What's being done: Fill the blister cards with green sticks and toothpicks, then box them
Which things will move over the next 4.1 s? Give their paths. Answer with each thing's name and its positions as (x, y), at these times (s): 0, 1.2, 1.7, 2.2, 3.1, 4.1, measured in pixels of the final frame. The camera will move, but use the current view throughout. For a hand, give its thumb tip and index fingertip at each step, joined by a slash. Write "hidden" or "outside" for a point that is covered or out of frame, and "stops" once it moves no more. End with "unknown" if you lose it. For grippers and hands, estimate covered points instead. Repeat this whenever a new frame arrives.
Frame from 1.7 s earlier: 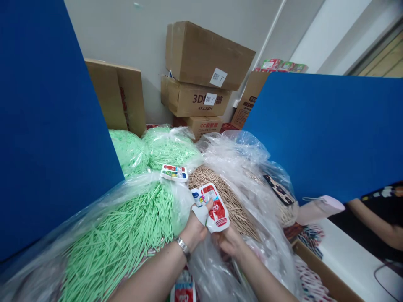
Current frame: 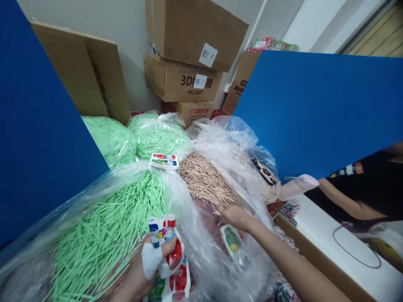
cola and lime printed pouch: (167, 241) (177, 233) (173, 234) (170, 234) (128, 225) outside
bunch of brown sticks: (217, 209) (205, 206) (197, 210) hidden hidden hidden
left hand: (179, 239)/(176, 237) (191, 236)/(189, 235) (178, 238)/(175, 245) (176, 238)/(177, 235) (131, 230)/(128, 242) outside
right hand: (224, 217)/(219, 215) (202, 204)/(198, 212) (192, 207)/(183, 215) (184, 226)/(181, 197) (123, 221)/(138, 221) (145, 229)/(140, 220)

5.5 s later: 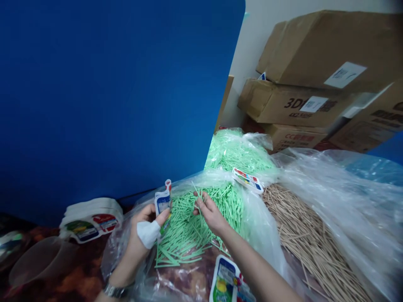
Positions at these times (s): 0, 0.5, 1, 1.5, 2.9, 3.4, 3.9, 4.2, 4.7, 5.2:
cola and lime printed pouch: (164, 203) (173, 208) (179, 212) (194, 212) (193, 223) (131, 249) (62, 251) (87, 248) (111, 223) (125, 214)
bunch of green sticks: (199, 196) (202, 220) (205, 222) (228, 194) hidden hidden hidden hidden hidden hidden
clear plastic bag of green sticks: (196, 225) (196, 225) (196, 225) (196, 225) (196, 225) (196, 225) (206, 224) (206, 224) (202, 223) (202, 220)
left hand: (168, 210)/(165, 214) (178, 218)/(170, 226) (182, 220)/(174, 230) (194, 227)/(186, 234) (194, 222)/(190, 219) (136, 243)/(133, 237) (67, 251)/(54, 245) (92, 244)/(86, 239) (119, 227)/(90, 213) (148, 215)/(140, 204)
right hand: (198, 199)/(196, 197) (204, 200)/(196, 207) (201, 208)/(200, 213) (226, 193)/(220, 192) (207, 212)/(207, 215) (193, 233)/(189, 221) outside (157, 269)/(153, 267) (170, 272)/(163, 250) (250, 188)/(246, 174)

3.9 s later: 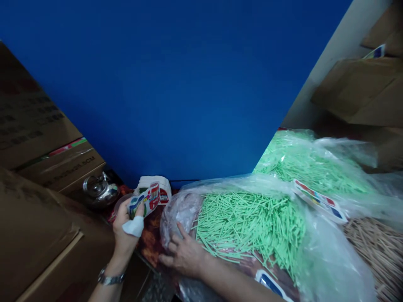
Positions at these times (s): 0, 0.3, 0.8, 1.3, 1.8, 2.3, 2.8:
cola and lime printed pouch: (145, 201) (155, 206) (170, 194) (185, 189) stops
cola and lime printed pouch: (320, 201) (320, 201) (320, 201) (313, 189) (317, 190) (359, 198) (359, 198)
clear plastic bag of green sticks: (249, 228) (249, 228) (249, 224) (249, 221) (253, 218) (256, 220) (257, 220)
left hand: (144, 204)/(136, 197) (155, 205)/(150, 201) (171, 200)/(155, 183) (195, 198)/(191, 186) (280, 190)/(296, 179) (290, 178)/(295, 183) (287, 165)/(291, 169)
right hand: (169, 273)/(161, 260) (197, 247)/(193, 244) (212, 254)/(207, 233) (321, 207)/(318, 189) (333, 203)/(320, 192) (303, 205)/(317, 180) (333, 210)/(324, 209)

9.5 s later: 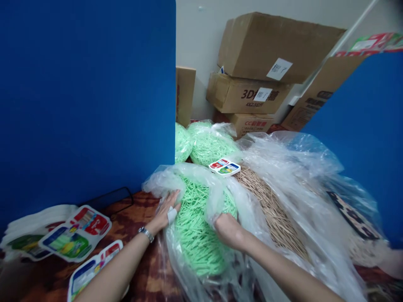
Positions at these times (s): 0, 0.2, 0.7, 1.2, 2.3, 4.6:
clear plastic bag of green sticks: (200, 225) (200, 222) (201, 220) (197, 218) (200, 217) (201, 215)
left hand: (180, 204)/(178, 190) (184, 195)/(183, 184) (176, 198)/(177, 188) (180, 191)/(172, 181) (185, 210)/(178, 198) (172, 221)/(169, 208)
right hand: (220, 227)/(216, 229) (214, 225)/(212, 228) (245, 223)/(240, 219) (219, 200)/(225, 192) (216, 203)/(227, 193) (179, 242)/(174, 219)

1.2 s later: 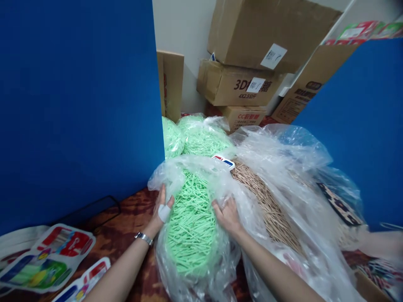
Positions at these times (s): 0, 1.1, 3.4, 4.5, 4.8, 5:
left hand: (172, 196)/(163, 185) (178, 217)/(171, 202) (164, 233)/(160, 216) (161, 265)/(158, 232) (167, 258)/(165, 230) (167, 257)/(164, 230)
right hand: (214, 201)/(220, 192) (211, 206)/(222, 194) (174, 254)/(167, 229) (174, 261)/(176, 261) (179, 231)/(175, 231) (174, 223)/(173, 215)

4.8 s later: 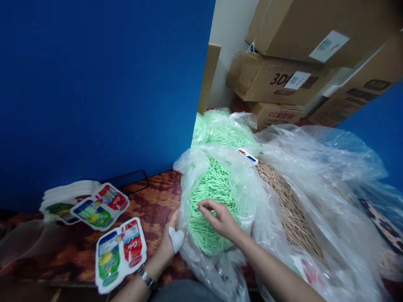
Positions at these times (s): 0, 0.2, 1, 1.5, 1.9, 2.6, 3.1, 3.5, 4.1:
left hand: (189, 227)/(187, 206) (189, 227)/(186, 206) (187, 223)/(182, 207) (184, 229)/(181, 207) (191, 226)/(193, 206) (165, 190)/(166, 181) (164, 183)/(175, 172) (173, 185)/(179, 177) (174, 185)/(173, 174)
right hand: (202, 207)/(198, 207) (195, 202)/(194, 195) (195, 195)/(195, 197) (200, 239)/(190, 222) (217, 215)/(211, 196) (246, 205)/(241, 191) (226, 175)/(225, 165) (233, 174)/(229, 166) (237, 180)/(238, 167)

